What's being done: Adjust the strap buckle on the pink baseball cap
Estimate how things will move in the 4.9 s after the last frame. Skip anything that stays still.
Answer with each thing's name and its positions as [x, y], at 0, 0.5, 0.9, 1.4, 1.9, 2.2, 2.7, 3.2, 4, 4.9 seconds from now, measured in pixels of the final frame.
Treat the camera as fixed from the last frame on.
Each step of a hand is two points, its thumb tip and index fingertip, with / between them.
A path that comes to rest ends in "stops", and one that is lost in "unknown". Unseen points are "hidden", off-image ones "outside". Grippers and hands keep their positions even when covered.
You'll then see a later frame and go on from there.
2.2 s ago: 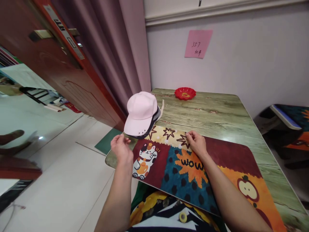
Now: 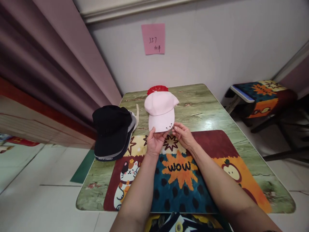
pink baseball cap: [161, 110] [162, 111] [162, 112] [163, 111] [165, 114] [161, 115] [166, 115] [165, 114] [164, 130] [162, 123]
right hand: [174, 127]/[174, 124] [171, 133]/[171, 126] [174, 128]/[174, 125] [174, 128]/[174, 126] [179, 125]/[177, 120] [182, 123]/[179, 121] [178, 126]/[178, 119] [178, 126]/[180, 120] [186, 123]/[190, 122] [189, 120]/[179, 115]

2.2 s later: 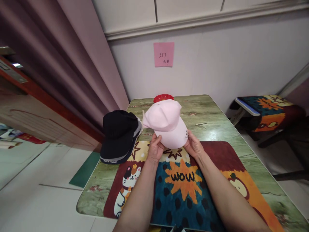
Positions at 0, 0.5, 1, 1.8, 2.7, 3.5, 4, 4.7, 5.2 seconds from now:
pink baseball cap: [166, 122] [172, 122] [171, 121] [169, 137] [167, 130] [172, 130] [169, 132] stops
right hand: [187, 131]/[185, 129] [183, 134]/[184, 127] [183, 133]/[185, 128] [191, 131]/[195, 130] [195, 129]/[185, 124] [184, 133]/[191, 124] [183, 139]/[192, 123] [183, 139]/[177, 128] [179, 137]/[178, 134]

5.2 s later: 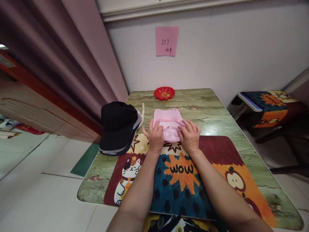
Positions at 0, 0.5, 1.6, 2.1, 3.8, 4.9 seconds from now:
left hand: [164, 130]/[166, 130] [168, 131]/[170, 131] [163, 129]/[163, 127] [168, 131]/[167, 128] [158, 127]/[157, 126] [166, 118]/[163, 119]
right hand: [179, 131]/[177, 128] [178, 132]/[173, 128] [181, 131]/[178, 127] [172, 135]/[172, 134] unknown

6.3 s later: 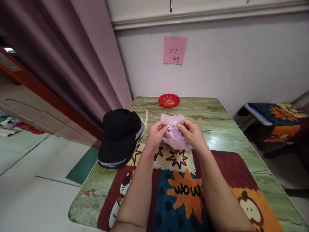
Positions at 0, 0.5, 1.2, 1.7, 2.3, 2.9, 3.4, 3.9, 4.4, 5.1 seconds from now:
left hand: [171, 127]/[170, 127] [173, 127]/[173, 125] [176, 128]/[175, 124] [176, 128]/[173, 123] [176, 129]/[173, 123] [176, 133]/[174, 126] [176, 134]/[174, 126] [177, 135]/[174, 127] stops

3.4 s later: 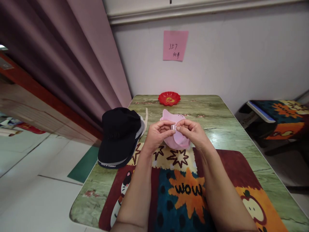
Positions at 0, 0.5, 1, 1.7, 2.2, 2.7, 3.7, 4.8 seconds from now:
left hand: [177, 133]/[174, 125] [178, 135]/[175, 126] [179, 134]/[174, 126] [180, 134]/[175, 125] [181, 132]/[177, 125] [179, 130]/[177, 123] [173, 128]/[171, 130] [172, 125]/[168, 128]
right hand: [176, 127]/[176, 128] [177, 128]/[177, 130] [176, 127]/[177, 130] [176, 127]/[176, 128] [177, 125]/[177, 128] [176, 123]/[178, 128] [174, 129]/[169, 124] [175, 127]/[174, 127]

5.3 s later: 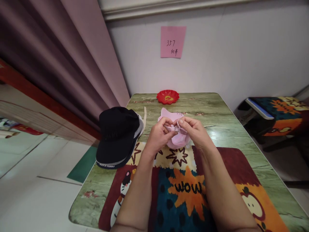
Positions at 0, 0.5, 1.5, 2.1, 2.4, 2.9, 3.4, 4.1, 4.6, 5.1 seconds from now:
left hand: [178, 133]/[174, 126] [179, 133]/[176, 126] [176, 131]/[180, 125] [178, 130]/[180, 127] [177, 130]/[180, 127] [177, 130]/[179, 126] [170, 128]/[174, 122] [174, 128]/[174, 124] [174, 128]/[170, 119] [171, 127]/[166, 118]
right hand: [178, 121]/[179, 129] [177, 123]/[179, 126] [180, 126]/[183, 128] [180, 128]/[183, 130] [179, 127]/[181, 126] [177, 127]/[179, 128] [174, 129]/[174, 125] [175, 129]/[174, 126] [175, 130]/[170, 124] [174, 128]/[171, 124]

